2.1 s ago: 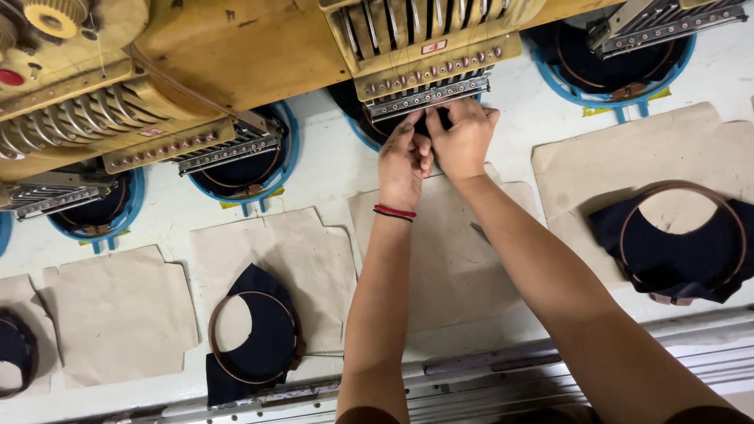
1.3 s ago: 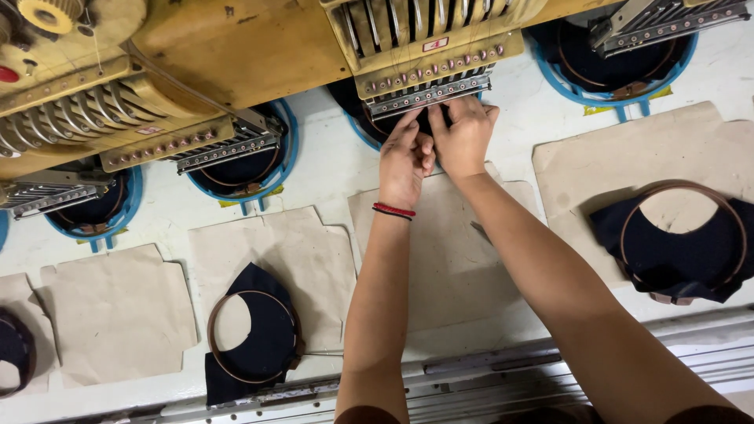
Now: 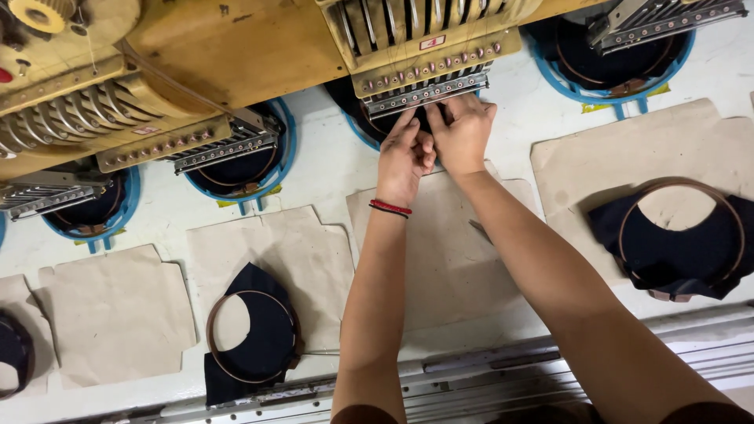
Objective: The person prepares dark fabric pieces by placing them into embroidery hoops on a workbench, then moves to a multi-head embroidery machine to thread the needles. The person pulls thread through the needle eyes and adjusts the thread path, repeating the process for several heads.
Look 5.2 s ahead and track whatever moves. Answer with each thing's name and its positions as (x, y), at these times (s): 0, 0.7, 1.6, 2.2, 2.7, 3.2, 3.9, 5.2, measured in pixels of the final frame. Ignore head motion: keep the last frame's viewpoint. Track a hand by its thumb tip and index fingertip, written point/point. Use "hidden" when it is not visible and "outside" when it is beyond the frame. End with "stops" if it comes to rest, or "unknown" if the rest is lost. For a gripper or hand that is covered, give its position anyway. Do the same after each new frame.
left hand: (416, 121)/(416, 103) (421, 121)/(416, 101) (412, 116)/(417, 105) (422, 116)/(418, 100) (423, 118)/(419, 102) (419, 120)/(418, 103) (415, 119)/(417, 102) (413, 140)/(410, 120)
right hand: (430, 104)/(437, 106) (435, 109)/(425, 104) (441, 111)/(427, 104) (444, 109)/(429, 101) (443, 117)/(427, 99) (441, 112)/(428, 105) (439, 116)/(420, 107) (449, 119)/(425, 127)

